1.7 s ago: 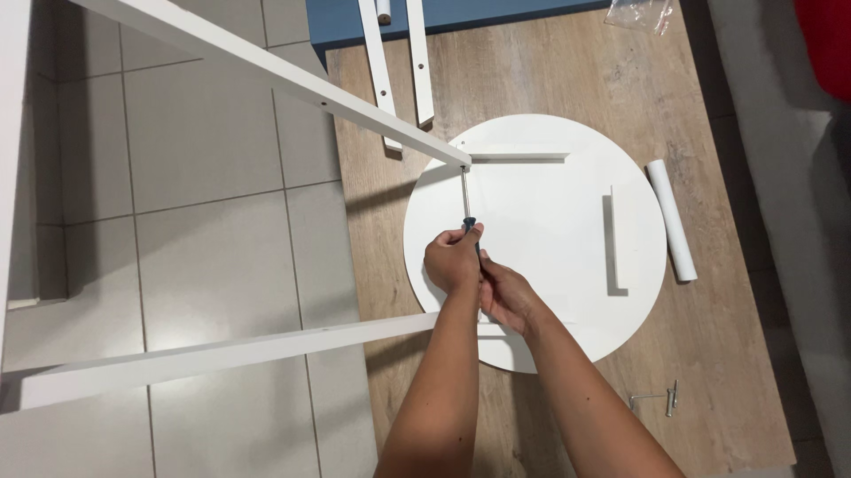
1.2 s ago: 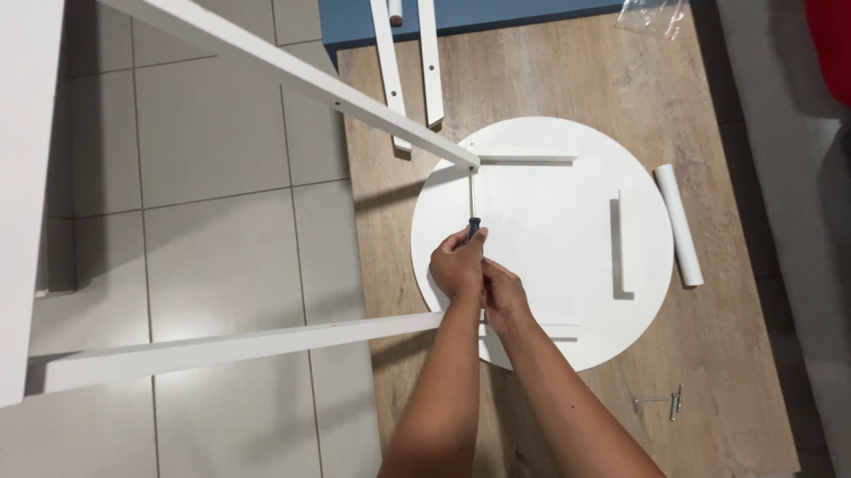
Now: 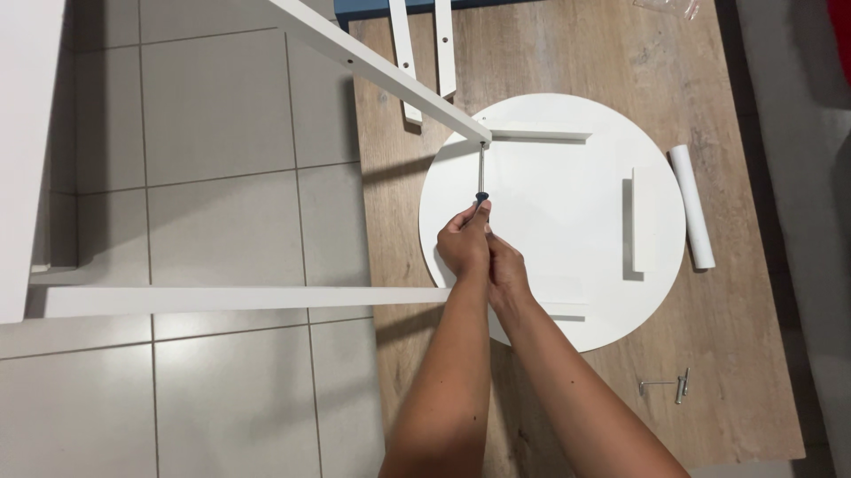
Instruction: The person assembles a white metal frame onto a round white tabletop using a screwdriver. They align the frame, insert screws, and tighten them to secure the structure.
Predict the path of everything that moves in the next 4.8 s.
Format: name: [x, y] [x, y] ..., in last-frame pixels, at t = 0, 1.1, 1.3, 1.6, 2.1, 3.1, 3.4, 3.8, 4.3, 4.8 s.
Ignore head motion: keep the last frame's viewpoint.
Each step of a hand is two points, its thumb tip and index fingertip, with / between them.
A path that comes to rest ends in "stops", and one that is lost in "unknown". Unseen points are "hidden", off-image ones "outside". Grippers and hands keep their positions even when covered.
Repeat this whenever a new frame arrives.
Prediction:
left hand: [487, 205]/[482, 210] [494, 214]/[482, 229] [492, 213]/[483, 227] [489, 214]/[480, 226] [492, 214]/[483, 224] [495, 217]/[481, 220] [487, 214]/[480, 214] [503, 223]/[485, 219] [500, 224]/[485, 221] [487, 218]/[487, 211]
right hand: [486, 233]/[473, 230] [485, 244]/[477, 245] [485, 242]/[476, 248] [496, 244]/[481, 257] [486, 245]/[474, 255] [483, 250]/[488, 249] [496, 251]/[478, 258] [496, 252]/[493, 247] [490, 248]/[505, 248] [496, 241]/[481, 246]

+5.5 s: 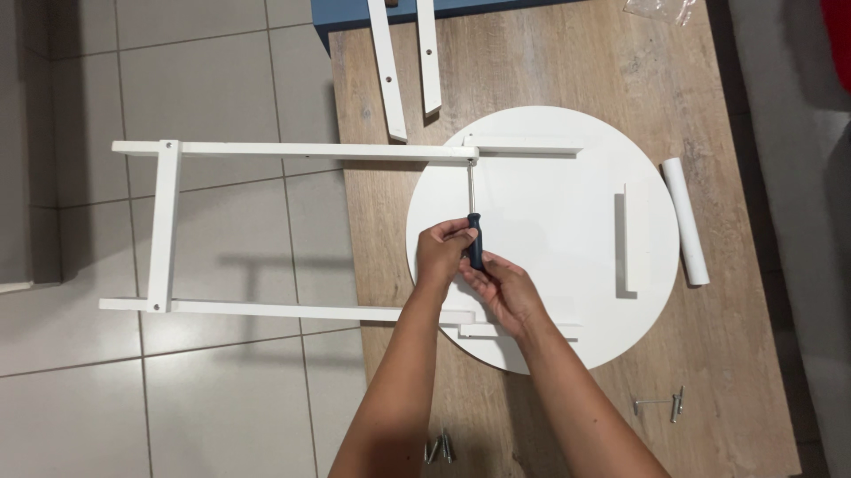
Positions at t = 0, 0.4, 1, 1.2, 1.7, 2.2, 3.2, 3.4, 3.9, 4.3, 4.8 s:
right hand: [489, 259]/[472, 257] [486, 255]/[478, 253] [476, 259]/[485, 254] [491, 253]/[475, 265] [478, 266]/[473, 268] [488, 255]/[474, 270] [489, 249]/[477, 258] [485, 255]/[474, 253] [480, 251]/[490, 253] [488, 244]/[478, 249] [482, 257]/[484, 257]

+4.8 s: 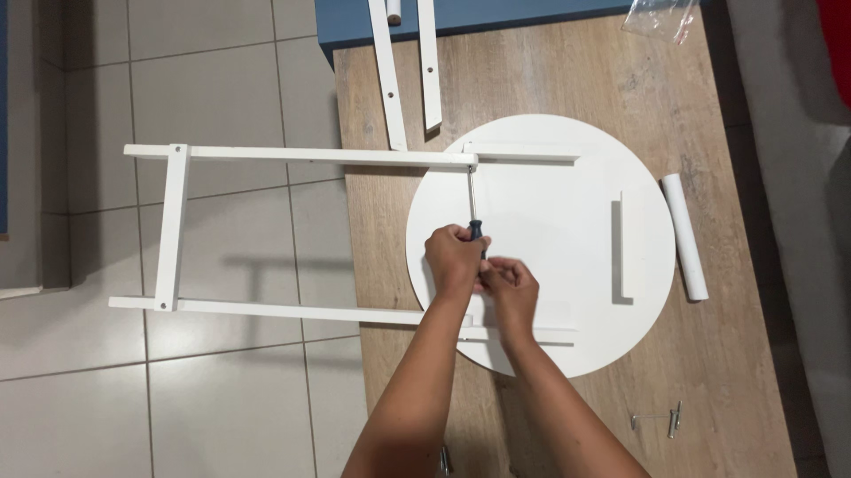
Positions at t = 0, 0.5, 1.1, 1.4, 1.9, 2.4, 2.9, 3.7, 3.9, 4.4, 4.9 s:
left hand: [487, 241]/[478, 247] [474, 226]/[471, 224] [477, 237]/[469, 231] [481, 232]/[475, 229] [491, 240]/[484, 236] [494, 238]/[489, 253] [484, 242]/[475, 243] [455, 238]/[432, 208] [455, 241]/[432, 209] [486, 239]/[474, 230] [482, 241]/[473, 235]

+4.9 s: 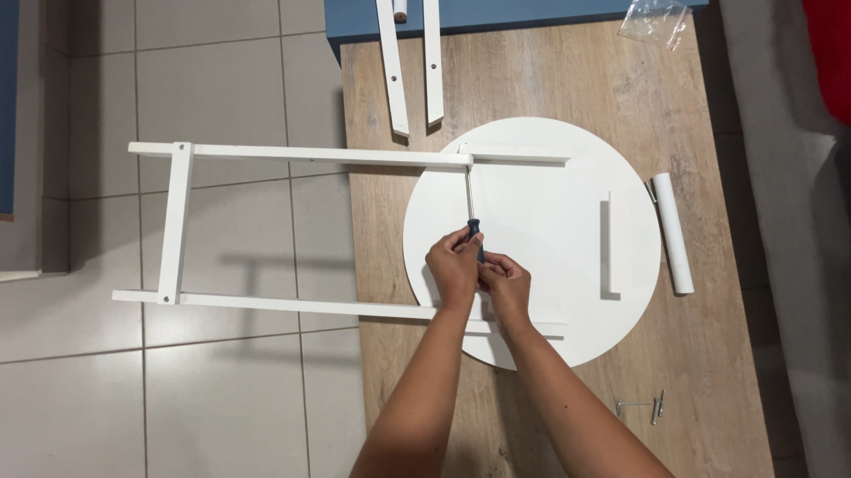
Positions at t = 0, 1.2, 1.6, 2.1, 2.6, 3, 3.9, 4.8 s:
right hand: [479, 263]/[477, 256] [482, 257]/[465, 273] [472, 254]/[466, 266] [479, 261]/[488, 272] [481, 265]/[468, 263] [482, 258]/[473, 261] [478, 260]/[467, 266] [484, 258]/[477, 264]

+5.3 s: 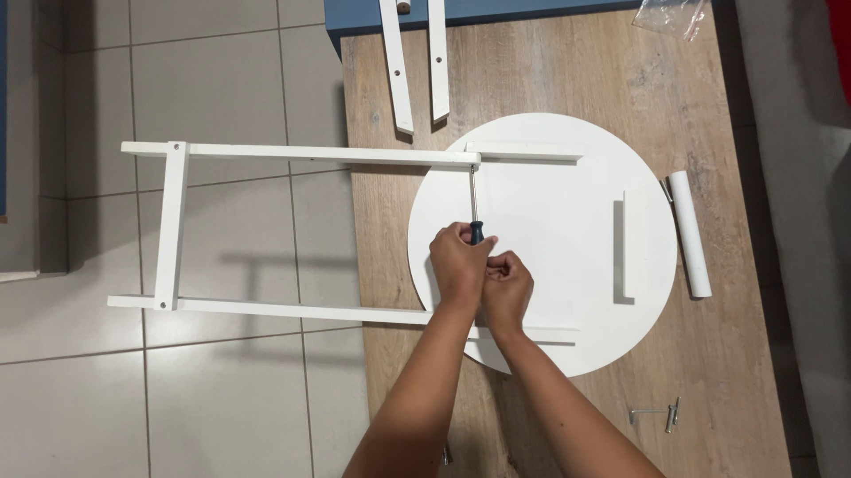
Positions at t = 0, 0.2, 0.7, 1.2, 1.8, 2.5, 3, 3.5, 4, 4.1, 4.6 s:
left hand: [494, 239]/[478, 240] [480, 234]/[481, 232] [485, 230]/[472, 226] stops
right hand: [485, 265]/[486, 271] [490, 250]/[491, 252] [483, 257]/[487, 252] [481, 252]/[480, 245] [479, 251]/[478, 246] [480, 250]/[481, 245] [479, 251]/[481, 245] [486, 248]/[484, 245] [485, 247]/[478, 246] [484, 247]/[479, 244] [487, 254]/[475, 261]

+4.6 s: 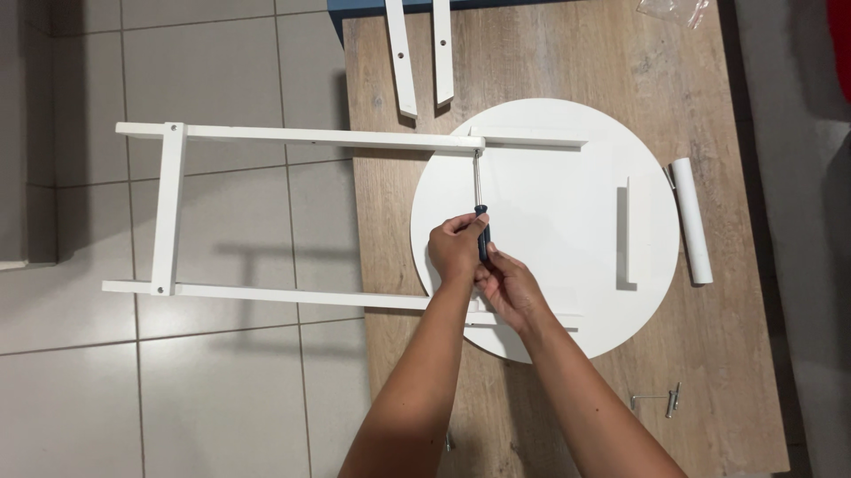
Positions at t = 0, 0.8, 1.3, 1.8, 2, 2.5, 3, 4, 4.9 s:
right hand: [490, 244]/[477, 252] [490, 253]/[480, 261] [486, 250]/[487, 252] [498, 247]/[486, 248] [495, 249]/[482, 246] [483, 242]/[493, 245] [493, 244]/[482, 237] [486, 257]/[474, 260] [497, 256]/[487, 254]

